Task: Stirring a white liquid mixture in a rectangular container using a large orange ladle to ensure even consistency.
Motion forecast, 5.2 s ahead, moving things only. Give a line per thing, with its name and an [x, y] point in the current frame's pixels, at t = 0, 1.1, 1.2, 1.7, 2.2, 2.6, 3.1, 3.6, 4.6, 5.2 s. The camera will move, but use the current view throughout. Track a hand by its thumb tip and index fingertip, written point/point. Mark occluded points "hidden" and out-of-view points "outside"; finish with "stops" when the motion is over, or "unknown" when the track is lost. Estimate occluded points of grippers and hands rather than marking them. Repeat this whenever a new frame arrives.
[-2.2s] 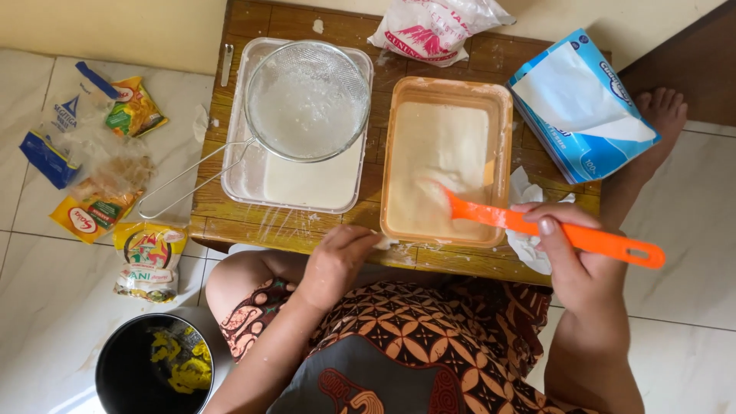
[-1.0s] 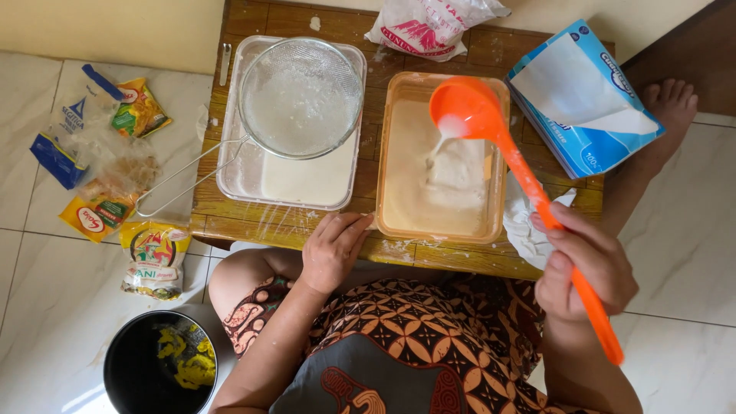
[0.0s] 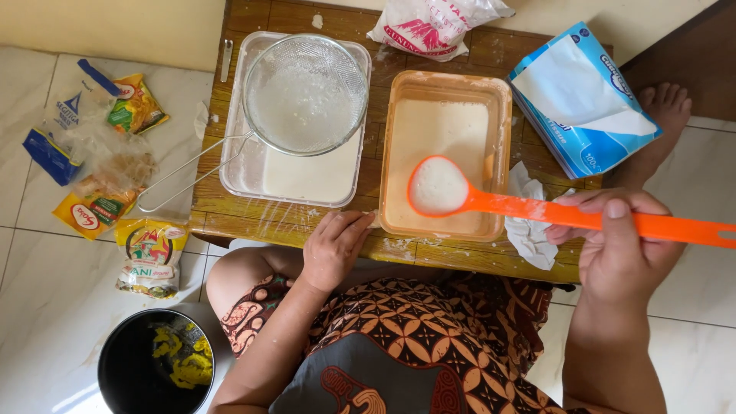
large orange plastic ladle: [563, 214] [506, 198] [510, 210] [550, 215] [519, 162] [508, 182] [537, 232] [473, 182] [519, 240] [573, 221]
right hand: [612, 200]/[585, 208] [528, 211]/[515, 206] [532, 215]/[516, 213] [586, 211]/[564, 207] [542, 218]/[534, 201] [510, 214]/[507, 210] [559, 229]/[538, 230] [484, 218]/[469, 208] [533, 229]/[510, 234] [622, 222]/[585, 223]

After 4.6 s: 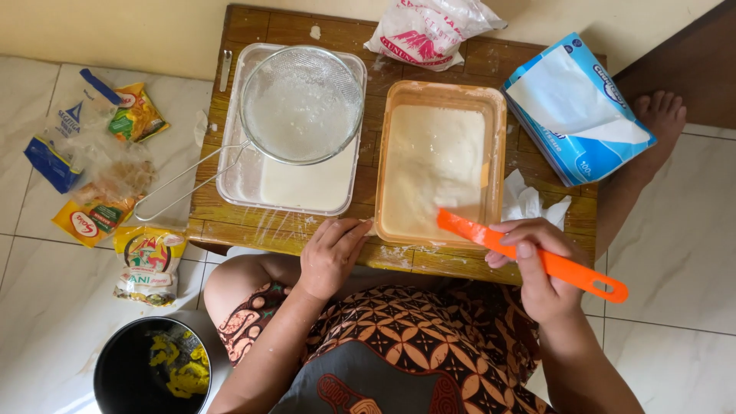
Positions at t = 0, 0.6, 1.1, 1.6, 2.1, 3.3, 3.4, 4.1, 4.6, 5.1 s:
large orange plastic ladle: [515, 250] [568, 231] [561, 148] [382, 149] [544, 187] [520, 257] [512, 250] [473, 174] [483, 261] [520, 239]
right hand: [529, 239]/[507, 243] [616, 233]/[580, 233] [707, 161]/[637, 163] [399, 210]/[397, 190] [570, 250]/[559, 216] [516, 279]/[507, 269] [511, 273]/[502, 263] [483, 208]/[467, 207] [478, 293]/[466, 278] [516, 271]/[506, 257]

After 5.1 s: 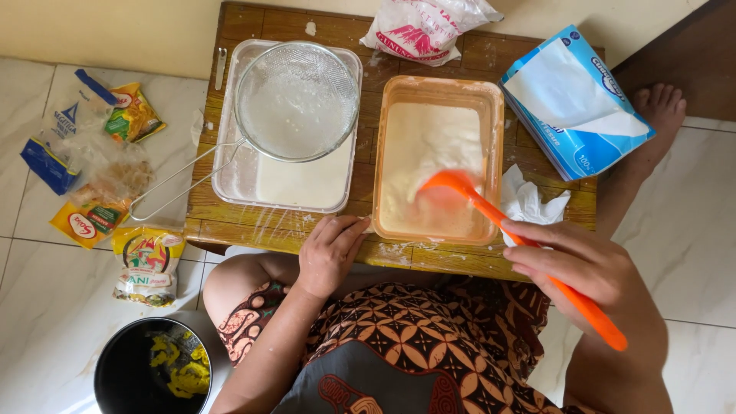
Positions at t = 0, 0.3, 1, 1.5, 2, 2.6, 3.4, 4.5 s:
large orange plastic ladle: [520, 237] [495, 190] [510, 235] [536, 272] [469, 193] [466, 204] [493, 215] [520, 257]
right hand: [516, 269]/[506, 255] [495, 219]/[488, 213] [508, 267]/[499, 251] [531, 288]/[518, 275] [477, 222]/[459, 214] [465, 242]/[458, 208] [491, 241]/[483, 220] [519, 294]/[499, 256]

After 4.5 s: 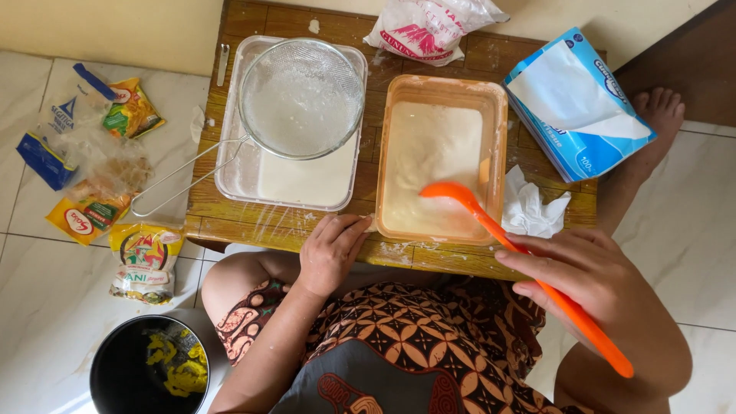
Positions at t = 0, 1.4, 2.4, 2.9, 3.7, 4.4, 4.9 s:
large orange plastic ladle: [523, 255] [471, 225] [510, 197] [503, 185] [525, 232] [561, 212] [570, 200]
right hand: [522, 293]/[503, 254] [469, 255]/[451, 235] [515, 217]/[504, 203] [501, 213]/[497, 203] [521, 226]/[501, 225] [603, 208]/[573, 210] [627, 191]/[589, 197]

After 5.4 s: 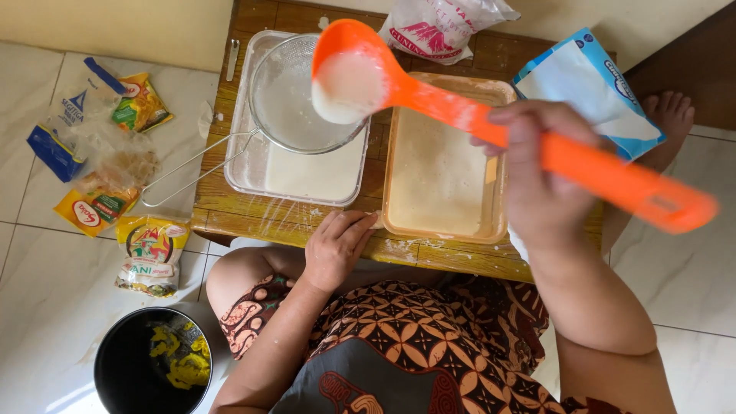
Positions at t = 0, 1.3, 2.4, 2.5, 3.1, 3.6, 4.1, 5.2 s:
large orange plastic ladle: [497, 127] [512, 189] [560, 209] [565, 208] [553, 190] [510, 181] [524, 214] [516, 167]
right hand: [521, 119]/[496, 122] [519, 203]/[508, 200] [589, 191]/[554, 200] [596, 192]/[561, 199] [587, 228]/[570, 207] [515, 199]/[510, 197] [529, 200]/[510, 210] [522, 210]/[516, 198]

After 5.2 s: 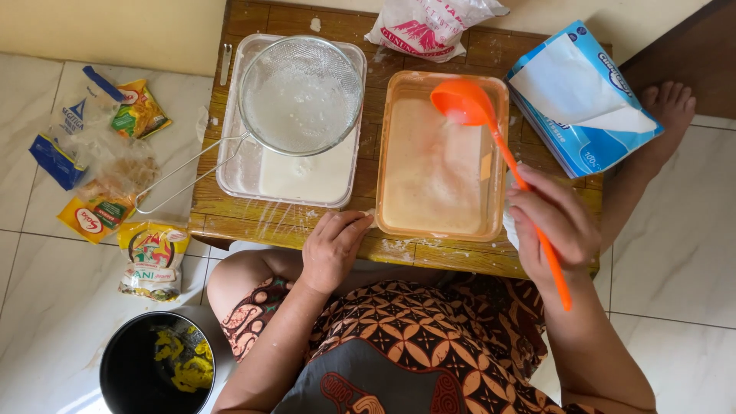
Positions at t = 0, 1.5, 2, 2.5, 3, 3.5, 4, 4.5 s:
large orange plastic ladle: [509, 163] [472, 204] [494, 172] [488, 215] [514, 226] [524, 199] [497, 176] [530, 203]
small crumpled tissue wad: [370, 219] [371, 219] [368, 220] [370, 215] [371, 212] [367, 204] [365, 200] [363, 197]
left hand: [366, 224]/[370, 218] [359, 224]/[368, 217] [364, 235]/[366, 232] [365, 231]/[369, 227] [363, 227]/[369, 223] stops
right hand: [516, 207]/[510, 195] [478, 225]/[457, 223] [493, 196]/[485, 190] [500, 216]/[484, 220] [531, 222]/[509, 226] [541, 224]/[524, 215] [514, 190]/[503, 188] [558, 193]/[536, 192]

